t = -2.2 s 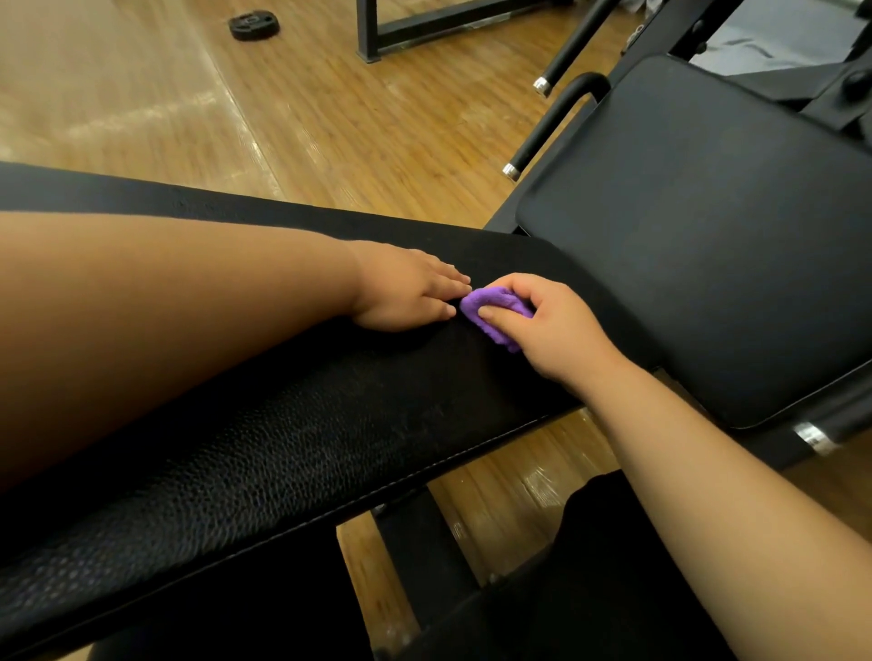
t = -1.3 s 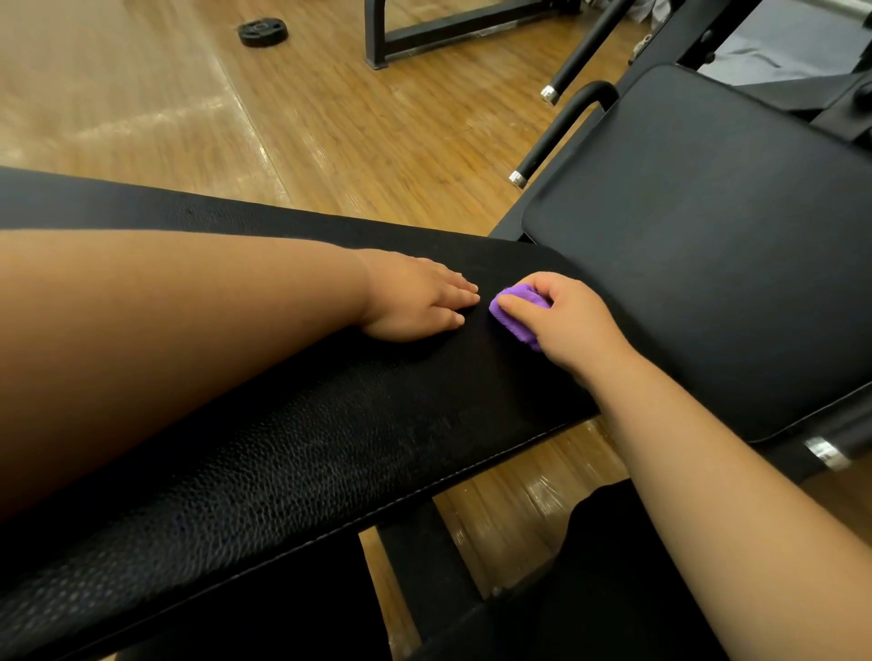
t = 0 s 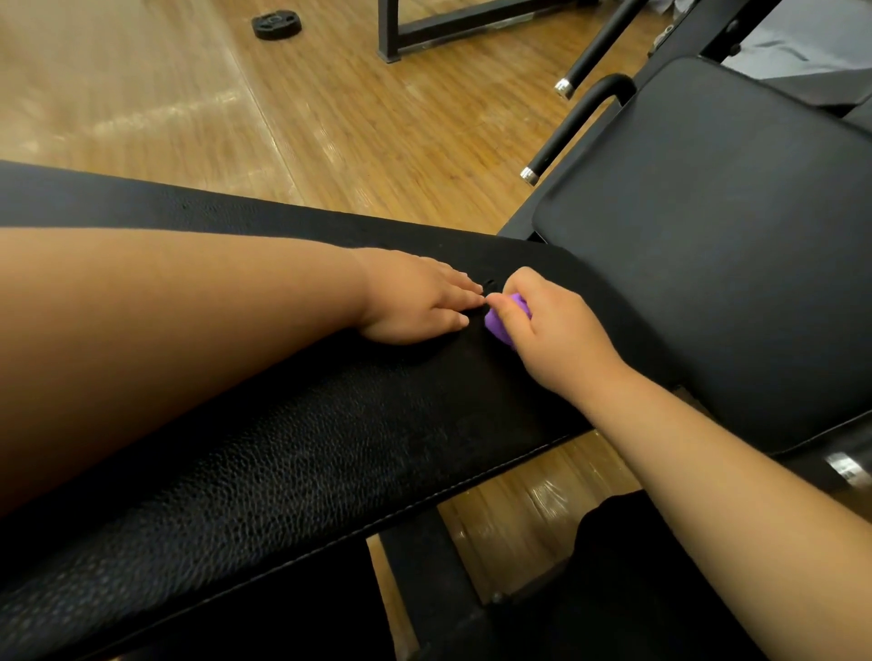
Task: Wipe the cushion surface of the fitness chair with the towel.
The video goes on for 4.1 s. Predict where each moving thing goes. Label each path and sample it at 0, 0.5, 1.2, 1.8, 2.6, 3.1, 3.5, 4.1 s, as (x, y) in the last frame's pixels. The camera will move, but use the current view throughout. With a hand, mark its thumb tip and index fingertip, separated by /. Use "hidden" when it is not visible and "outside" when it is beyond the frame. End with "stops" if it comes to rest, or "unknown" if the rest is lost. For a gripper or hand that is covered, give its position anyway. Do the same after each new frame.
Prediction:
small purple towel: (505, 319) (522, 318) (527, 328) (539, 312) (533, 322) (547, 321) (557, 310) (560, 313)
left hand: (465, 314)/(485, 289) (465, 315)/(485, 289) (496, 318)/(502, 283) (493, 318)/(503, 286) (502, 318)/(509, 285) (503, 322)/(510, 287) (504, 323)/(512, 289) (531, 317)/(531, 293)
right hand: (491, 292)/(501, 305) (508, 291)/(515, 307) (516, 298)/(523, 317) (527, 287)/(535, 304) (525, 295)/(529, 310) (536, 295)/(540, 309) (550, 286)/(555, 302) (551, 290)/(561, 307)

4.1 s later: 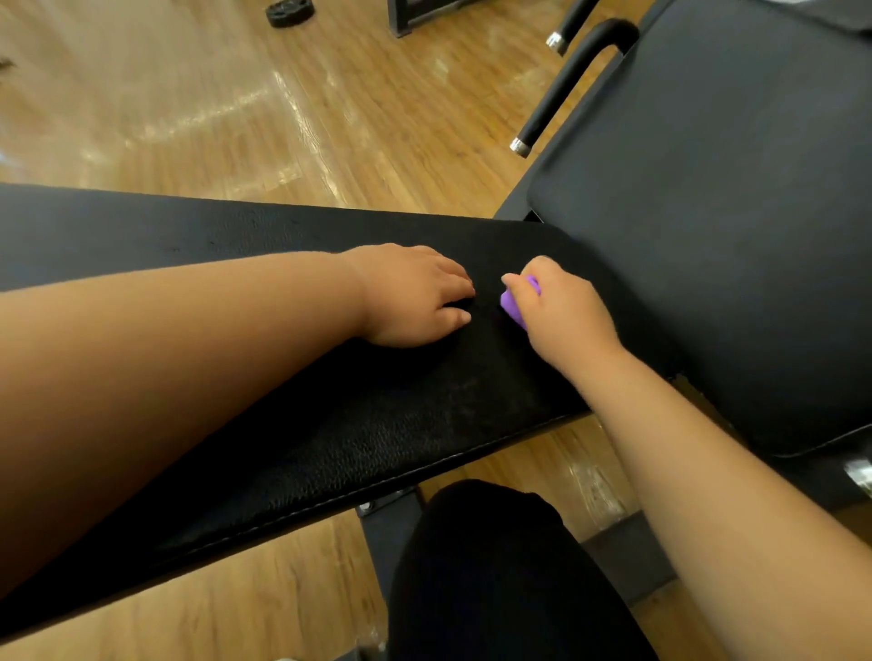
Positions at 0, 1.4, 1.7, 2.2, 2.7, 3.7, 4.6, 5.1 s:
small purple towel: (518, 301) (563, 291) (545, 299) (563, 288) (550, 297) (584, 295) (606, 291) (593, 295)
left hand: (470, 309)/(482, 280) (494, 312)/(508, 272) (495, 314)/(509, 274) (496, 313)/(510, 273) (496, 312)/(510, 273) (534, 313)/(537, 275) (541, 307)/(546, 270) (542, 305)/(546, 269)
right hand: (506, 276)/(520, 295) (556, 267)/(563, 283) (538, 271)/(543, 288) (558, 260)/(563, 281) (543, 271)/(552, 290) (582, 271)/(587, 291) (605, 266)/(608, 287) (583, 277)/(588, 287)

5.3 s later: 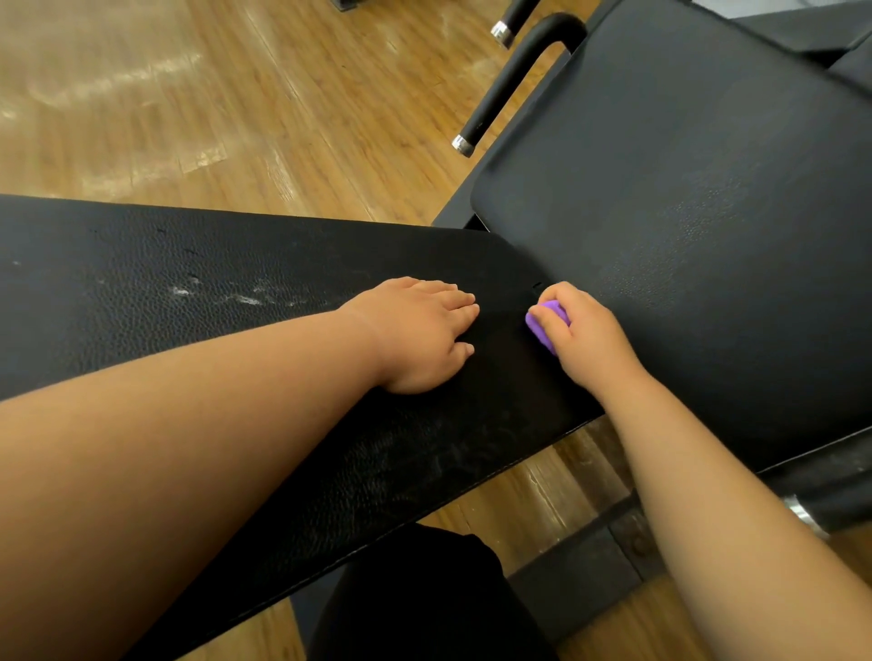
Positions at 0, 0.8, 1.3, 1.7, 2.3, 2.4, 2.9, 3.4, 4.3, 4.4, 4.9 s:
small purple towel: (546, 323) (554, 321) (561, 302) (561, 299) (542, 295) (529, 305) (542, 291) (529, 286) (487, 307) (481, 312) (478, 310)
left hand: (477, 334)/(487, 290) (477, 330)/(484, 287) (477, 330)/(484, 287) (477, 329)/(484, 286) (478, 329)/(485, 288) (478, 328)/(485, 287) (476, 326)/(481, 286) (464, 316)/(462, 273) (430, 312)/(453, 267) (429, 312)/(454, 267) (421, 309)/(449, 269)
right hand: (536, 307)/(539, 312) (547, 311)/(543, 307) (557, 295)/(555, 292) (558, 292)/(558, 289) (534, 289)/(533, 286) (520, 301)/(518, 298) (535, 287)/(537, 282) (520, 284)/(524, 285) (484, 297)/(489, 293) (472, 299)/(479, 294) (472, 293)/(481, 290)

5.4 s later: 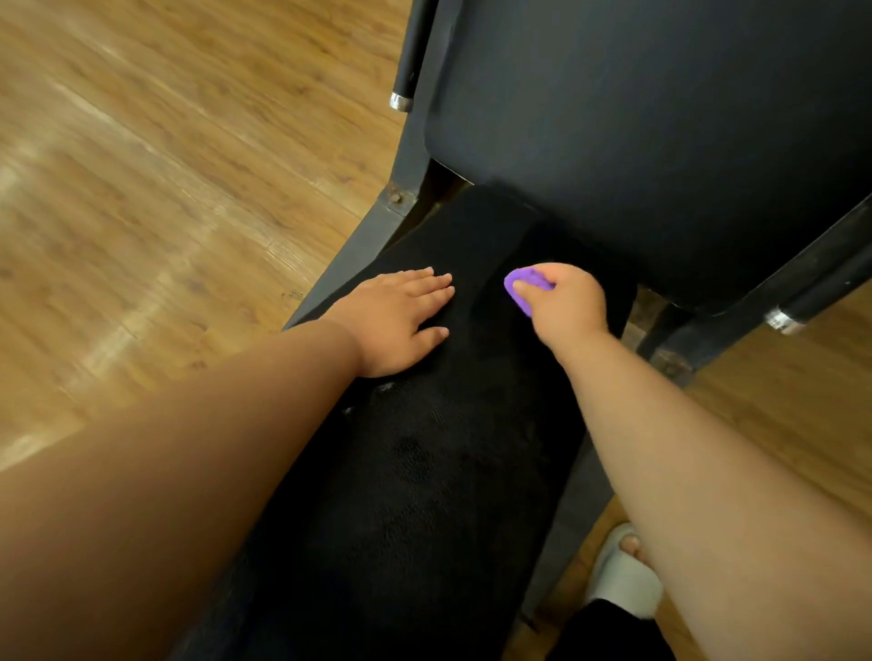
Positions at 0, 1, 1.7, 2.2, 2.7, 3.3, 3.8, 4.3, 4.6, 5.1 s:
small purple towel: (526, 286) (477, 345) (466, 330) (419, 377) (383, 419) (401, 413) (389, 434) (300, 526) (349, 471) (295, 550)
left hand: (445, 326)/(454, 275) (445, 306)/(452, 277) (364, 357)/(387, 309) (365, 354)/(385, 307) (360, 358)/(380, 319) (286, 449)/(319, 375) (237, 503)/(278, 401) (236, 498)/(280, 405) (237, 493)/(279, 406) (231, 484)/(278, 405)
right hand: (522, 286)/(519, 287) (462, 341)/(458, 326) (462, 323)/(455, 314) (411, 370)/(411, 352) (376, 410)/(375, 389) (390, 404)/(414, 378) (384, 426)/(400, 399) (287, 515)/(298, 479) (340, 466)/(358, 433) (281, 535)/(296, 497)

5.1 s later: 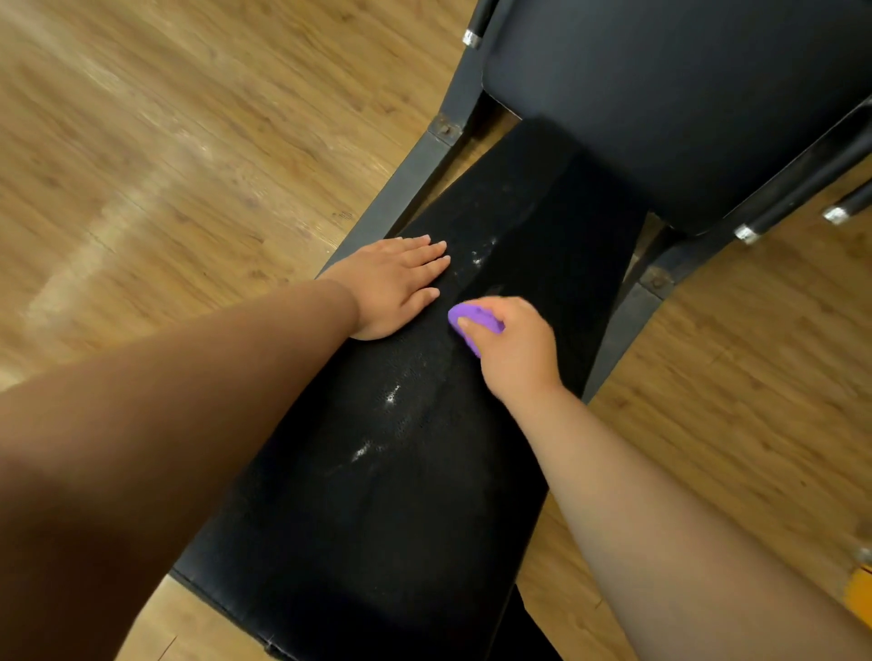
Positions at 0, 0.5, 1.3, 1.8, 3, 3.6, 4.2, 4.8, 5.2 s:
small purple towel: (473, 324) (459, 361) (459, 358) (432, 383) (338, 512) (320, 537) (349, 481) (278, 602) (274, 621)
left hand: (436, 284)/(450, 246) (433, 292)/(451, 261) (399, 335)/(431, 299) (394, 347)/(429, 311) (292, 454)/(356, 392) (278, 479)/(336, 410) (249, 506)/(325, 424) (236, 515)/(305, 442) (240, 509)/(307, 443)
right hand: (470, 312)/(469, 298) (445, 355)/(442, 338) (448, 348)/(451, 334) (420, 373)/(426, 359) (317, 500)/(327, 475) (310, 527)/(315, 495) (339, 471)/(349, 442) (263, 587)/(259, 552) (269, 607)/(258, 573)

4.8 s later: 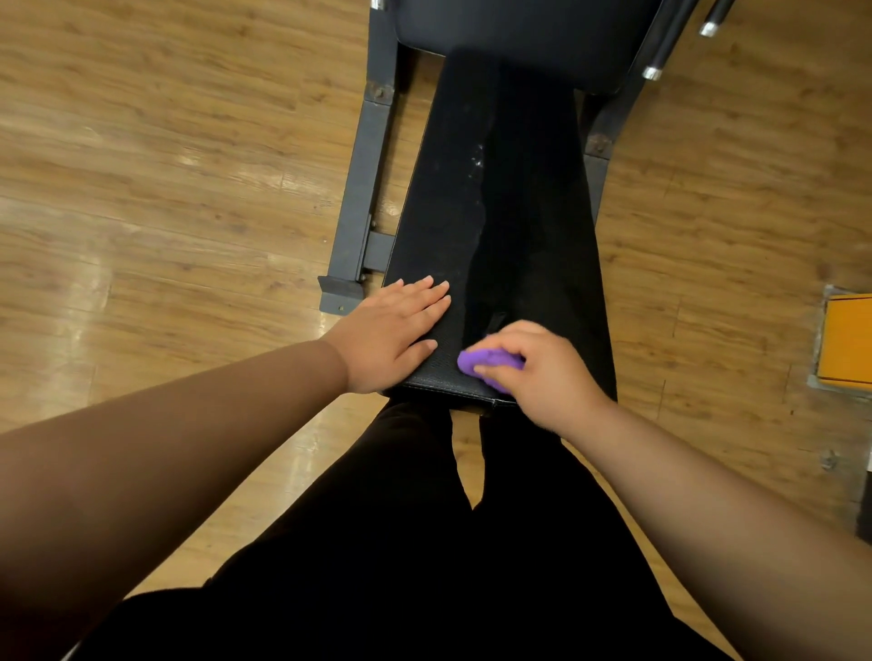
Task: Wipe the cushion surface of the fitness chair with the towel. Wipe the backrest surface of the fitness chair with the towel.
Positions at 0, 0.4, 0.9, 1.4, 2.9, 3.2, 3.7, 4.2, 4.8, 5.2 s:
small purple towel: (489, 364) (493, 371) (490, 385) (463, 371) (478, 368) (475, 367) (473, 375) (485, 358) (489, 333) (483, 323)
left hand: (438, 335)/(450, 288) (442, 326)/(452, 288) (436, 349)/(441, 304) (409, 358)/(426, 316) (486, 379)/(472, 361) (483, 375)/(462, 367) (481, 384)/(460, 373) (496, 361)/(470, 349) (501, 337)/(471, 329) (489, 326)/(463, 316)
right hand: (477, 360)/(463, 347) (488, 363)/(471, 354) (482, 380)/(470, 368) (453, 366)/(447, 346) (527, 388)/(528, 360) (521, 393)/(525, 363) (517, 396)/(525, 362) (514, 396)/(525, 362) (511, 364)/(531, 341) (504, 364)/(556, 363)

